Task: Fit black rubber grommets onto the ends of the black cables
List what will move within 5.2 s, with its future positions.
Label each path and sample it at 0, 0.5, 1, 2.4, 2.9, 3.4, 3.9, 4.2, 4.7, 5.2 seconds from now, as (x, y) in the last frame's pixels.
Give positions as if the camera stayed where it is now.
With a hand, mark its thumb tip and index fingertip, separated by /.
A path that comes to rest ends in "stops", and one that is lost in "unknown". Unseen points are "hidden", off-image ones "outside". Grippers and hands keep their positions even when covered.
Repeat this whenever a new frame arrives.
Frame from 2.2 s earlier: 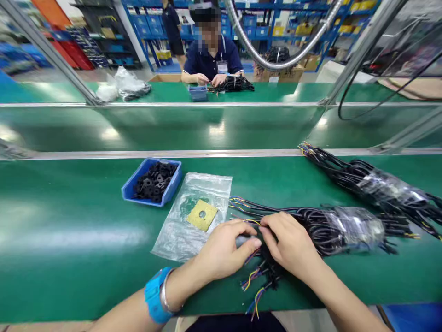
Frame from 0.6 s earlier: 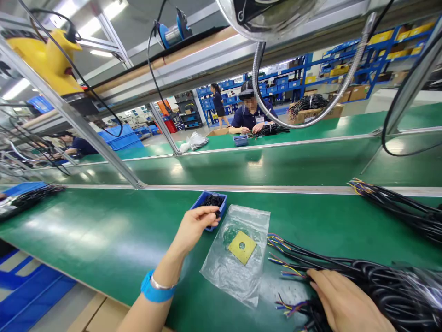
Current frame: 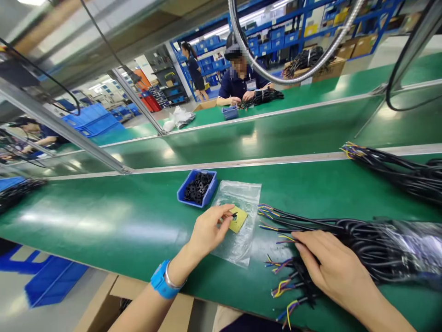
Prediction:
black cable bundle wrapped in clear plastic: (376, 249) (384, 251) (399, 249) (394, 248) (401, 246) (400, 247) (402, 247) (404, 242) (403, 243) (398, 239)
black rubber grommet: (234, 215) (238, 217) (285, 236) (299, 236) (306, 243) (308, 252) (311, 243) (308, 242) (314, 256) (315, 256)
left hand: (229, 219)/(233, 207) (239, 223)/(242, 201) (288, 247)/(287, 230) (307, 246)/(292, 232) (313, 248)/(303, 239) (315, 261)/(311, 255) (319, 246)/(305, 250) (318, 242)/(306, 242) (314, 259)/(314, 257) (318, 261)/(318, 257)
right hand: (301, 247)/(293, 236) (306, 247)/(294, 236) (305, 244)/(293, 236) (312, 245)/(303, 237) (321, 249)/(310, 248) (324, 257)/(314, 265) (322, 253)/(311, 240) (326, 250)/(319, 246) (329, 259)/(325, 270) (325, 262)/(320, 272)

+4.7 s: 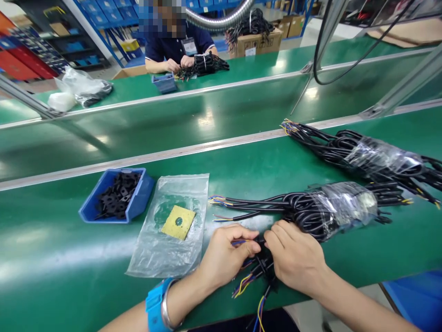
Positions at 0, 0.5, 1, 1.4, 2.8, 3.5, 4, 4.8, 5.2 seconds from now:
black cable bundle wrapped in clear plastic: (323, 210) (320, 208) (319, 211) (319, 211) (312, 219) (302, 236) (299, 228) (305, 239) (288, 234)
left hand: (261, 245)/(261, 243) (264, 246)/(264, 242) (260, 239)/(255, 236) (262, 247)/(258, 237) (257, 227)/(266, 235) (232, 231)/(227, 231) (230, 243)/(232, 241) (211, 276)/(216, 249) (147, 294)/(164, 272)
right hand: (273, 240)/(271, 249) (270, 244)/(267, 253) (270, 244)/(262, 229) (272, 241)/(264, 237) (324, 235)/(296, 195) (302, 256)/(312, 252) (252, 195)/(258, 183) (249, 241)/(238, 241) (220, 299)/(210, 288)

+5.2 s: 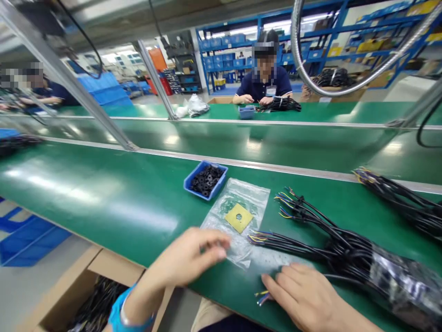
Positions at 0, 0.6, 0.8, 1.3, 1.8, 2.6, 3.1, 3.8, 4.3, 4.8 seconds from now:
black cable bundle wrapped in clear plastic: (366, 266) (377, 267) (380, 265) (363, 258) (390, 263) (390, 267) (386, 263) (376, 254) stops
black rubber grommet: hidden hidden (212, 171) (232, 192) (266, 226) (272, 245) (284, 244) (288, 254) (298, 266) (297, 266)
left hand: (225, 251)/(233, 244) (214, 181)/(214, 183) (212, 175)/(212, 174) (243, 221)/(246, 221) (266, 224)/(268, 221) (275, 258)/(271, 237) (289, 263)/(283, 237) (293, 264)/(291, 246) (299, 270)/(307, 258) (304, 273)/(304, 259)
right hand: (279, 290)/(265, 279) (278, 275)/(270, 271) (282, 277)/(272, 275) (283, 281)/(270, 276) (295, 252)/(283, 243) (288, 251)/(280, 240) (307, 262)/(302, 255) (309, 267)/(301, 271) (306, 272)/(307, 287) (306, 274)/(305, 286)

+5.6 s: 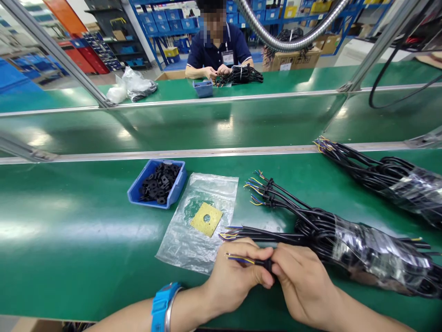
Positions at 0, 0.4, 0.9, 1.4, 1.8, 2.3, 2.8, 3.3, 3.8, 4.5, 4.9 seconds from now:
black cable bundle wrapped in clear plastic: (342, 243) (343, 242) (337, 246) (337, 244) (337, 244) (340, 244) (336, 247) (329, 253) (326, 248) (334, 247) (348, 256)
black rubber grommet: (269, 265) (267, 260) (263, 257) (262, 258) (262, 261) (264, 269) (258, 272) hidden hidden hidden hidden
black rubber grommet: hidden hidden hidden hidden hidden hidden hidden hidden (165, 178) (198, 214) (233, 252)
left hand: (282, 281)/(274, 255) (257, 272)/(261, 234) (239, 266)/(254, 244) (250, 268)/(253, 255) (264, 275)/(264, 258) (257, 288)/(266, 271) (258, 297)/(262, 270) (159, 182)/(167, 176) (163, 178)/(167, 175) (213, 225)/(212, 230) (230, 250)/(221, 249)
right hand: (277, 266)/(277, 282) (276, 261)/(270, 263) (270, 260)/(264, 259) (270, 263)/(263, 260) (270, 265)/(262, 262) (270, 273)/(274, 282) (270, 235)/(268, 232) (247, 275)/(238, 266) (251, 282)/(244, 275) (255, 289)/(241, 279) (259, 270)/(247, 265)

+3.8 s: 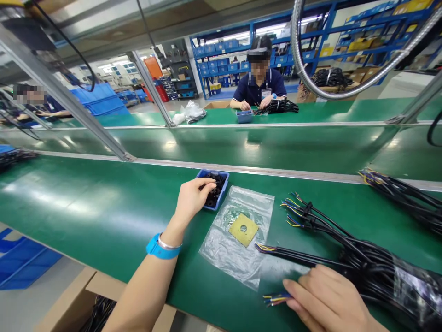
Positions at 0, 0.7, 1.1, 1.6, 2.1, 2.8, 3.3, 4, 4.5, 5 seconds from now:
black cable bundle wrapped in clear plastic: (383, 277) (393, 278) (412, 283) (413, 282) (414, 285) (409, 278) (401, 272) (408, 279) (405, 278) (401, 278)
black rubber grommet: (215, 184) (246, 218) (280, 257) (282, 265) (283, 253) (301, 260) (308, 277) (303, 260) (305, 271) (307, 266)
left hand: (214, 184)/(216, 182) (252, 233)/(250, 239) (280, 253)/(268, 252) (279, 271)/(279, 255) (287, 270)/(277, 242) (308, 274)/(302, 254) (317, 287)/(317, 266) (307, 266)/(301, 258) (322, 288)/(312, 270) (318, 277)/(308, 260)
right hand: (294, 295)/(287, 285) (298, 304)/(285, 288) (308, 279)/(296, 270) (307, 276)/(298, 270) (314, 273)/(310, 257) (317, 275)/(310, 267) (319, 283)/(320, 298) (315, 267)/(308, 267) (314, 273)/(317, 291) (315, 269)/(308, 274)

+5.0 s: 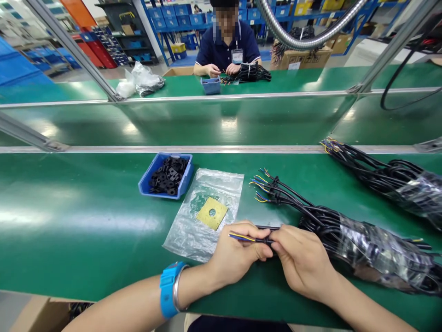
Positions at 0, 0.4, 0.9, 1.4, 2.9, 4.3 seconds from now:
black cable bundle wrapped in clear plastic: (345, 240) (346, 243) (344, 243) (344, 242) (341, 241) (335, 238)
black rubber grommet: (269, 242) (269, 241) (263, 241) (260, 244) (260, 255) hidden
left hand: (277, 252)/(271, 236) (273, 257)/(270, 229) (244, 230)/(252, 225) (243, 232)/(254, 231) (252, 240)/(251, 225) (203, 203)/(205, 202)
right hand: (276, 243)/(271, 248) (279, 244)/(275, 250) (272, 247)/(266, 244) (272, 250)/(263, 244) (259, 236)/(252, 226) (261, 243)/(256, 236)

